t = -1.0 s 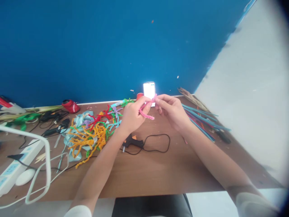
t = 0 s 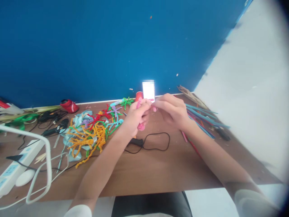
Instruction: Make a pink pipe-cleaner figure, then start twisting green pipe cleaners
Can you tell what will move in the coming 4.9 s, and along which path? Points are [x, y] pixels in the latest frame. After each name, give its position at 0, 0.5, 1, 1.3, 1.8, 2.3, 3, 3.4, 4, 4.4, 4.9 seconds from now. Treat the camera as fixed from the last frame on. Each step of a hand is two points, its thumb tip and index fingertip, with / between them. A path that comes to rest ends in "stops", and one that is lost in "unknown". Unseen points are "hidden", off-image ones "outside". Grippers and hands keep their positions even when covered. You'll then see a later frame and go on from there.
right hand: [158, 106]/[152, 109] [153, 107]/[155, 110] [155, 104]/[154, 106] [153, 99]/[152, 106] [155, 105]/[153, 106] [154, 105]/[152, 107] [158, 105]/[159, 111] [153, 102]/[154, 110] [152, 103]/[153, 104] [152, 104]/[153, 107] [155, 104]/[153, 108]

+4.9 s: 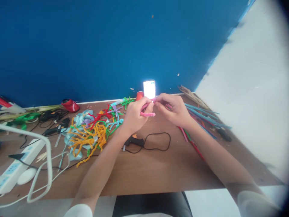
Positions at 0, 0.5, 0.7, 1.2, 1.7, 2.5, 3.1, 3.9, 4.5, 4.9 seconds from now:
pink pipe-cleaner figure: [146, 108] [146, 108] [145, 107] [147, 109] [148, 109] [146, 106] [145, 106] [140, 105] stops
right hand: [156, 104]/[154, 107] [155, 105]/[155, 103] [157, 105]/[156, 106] [158, 102]/[156, 101] [156, 106]/[160, 108] [156, 98]/[154, 105] [153, 99]/[154, 102] [153, 103]/[153, 103] [155, 105]/[154, 106] [156, 101]/[153, 106]

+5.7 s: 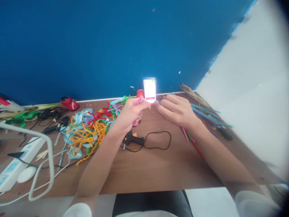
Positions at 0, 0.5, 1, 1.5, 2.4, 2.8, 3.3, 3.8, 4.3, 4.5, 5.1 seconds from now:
pink pipe-cleaner figure: [140, 104] [145, 108] [142, 104] [144, 111] [144, 107] [146, 112] [145, 108] stops
left hand: [152, 103]/[148, 109] [151, 106]/[150, 110] [153, 101]/[148, 108] [153, 107]/[153, 108] [155, 102]/[152, 107] [154, 107]/[155, 106] [148, 107]/[148, 112] [146, 106]/[151, 108] [155, 110]/[152, 115] [156, 113]/[151, 116] [149, 106]/[153, 108]
right hand: [157, 106]/[157, 111] [156, 102]/[159, 108] [156, 102]/[157, 109] [157, 105]/[161, 108] [159, 98]/[159, 109] [157, 106]/[160, 109] [157, 108]/[157, 116] [154, 105]/[154, 110] [155, 112]/[162, 118] [155, 114]/[163, 123] [154, 105]/[156, 110]

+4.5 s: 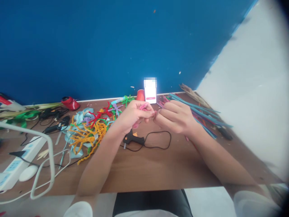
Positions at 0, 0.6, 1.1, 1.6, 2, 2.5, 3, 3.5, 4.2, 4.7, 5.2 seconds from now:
pink pipe-cleaner figure: [142, 108] [144, 109] [144, 110] [144, 113] [144, 104] [146, 104] [146, 93] [142, 93] [145, 96] [142, 96] [147, 101]
left hand: [157, 113]/[151, 115] [149, 106]/[153, 107] [152, 109]/[150, 113] [149, 111]/[151, 114] [147, 104]/[150, 100] [146, 101]/[154, 93] [150, 94]/[151, 99] [147, 94]/[145, 96] [148, 95]/[143, 99] [148, 95]/[146, 99] [154, 103]/[152, 99]
right hand: [155, 113]/[163, 122] [155, 105]/[156, 109] [153, 109]/[159, 112] [156, 111]/[161, 118] [161, 106]/[165, 114] [151, 106]/[153, 114] [151, 104]/[155, 113] [150, 107]/[151, 115] [165, 99]/[167, 101] [163, 99]/[166, 106] [155, 106]/[156, 108]

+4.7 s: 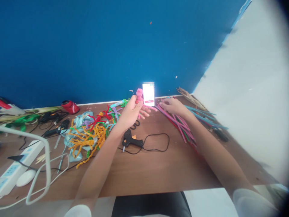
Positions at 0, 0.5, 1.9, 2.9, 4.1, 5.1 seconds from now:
pink pipe-cleaner figure: [140, 100] [145, 105] [144, 104] [140, 105] [152, 101] [135, 101]
left hand: [146, 99]/[144, 103] [152, 106]/[150, 103] [149, 103]/[144, 101] [143, 95]/[144, 101] [154, 105]/[152, 113] [135, 93]/[132, 89]
right hand: [160, 103]/[164, 109] [153, 110]/[154, 112] [149, 112]/[154, 122] [168, 103]/[171, 105] [153, 103]/[151, 100] [131, 146]/[131, 134]

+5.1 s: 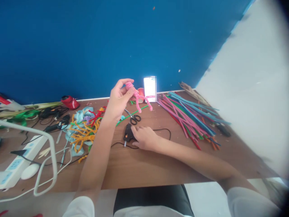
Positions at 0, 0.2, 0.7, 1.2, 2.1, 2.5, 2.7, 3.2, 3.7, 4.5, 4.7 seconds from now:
pink pipe-cleaner figure: [136, 95] [135, 95] [125, 86] [140, 99] [147, 103] [147, 103] [147, 103] [147, 103] [147, 103] [117, 85] [133, 99]
black hot glue gun: [130, 134] [130, 131] [154, 97] [174, 81] [164, 93] [165, 92] [165, 92] [165, 92] [165, 92] [134, 131] [132, 133]
left hand: [137, 87]/[134, 82] [134, 85]/[133, 85] [118, 82]/[117, 83] [136, 90]/[136, 94] [145, 91]/[144, 98] [144, 91]/[143, 98] [144, 91]/[144, 98] [143, 91]/[143, 98] [144, 91]/[142, 98] [110, 77]/[115, 82] [128, 88]/[130, 91]
right hand: [133, 141]/[132, 129] [137, 133]/[133, 129] [156, 103]/[155, 100] [167, 94]/[167, 95] [159, 103]/[162, 110] [159, 103]/[159, 107] [159, 103]/[156, 105] [159, 102]/[157, 104] [160, 102]/[157, 97] [138, 135]/[135, 127] [138, 138]/[134, 129]

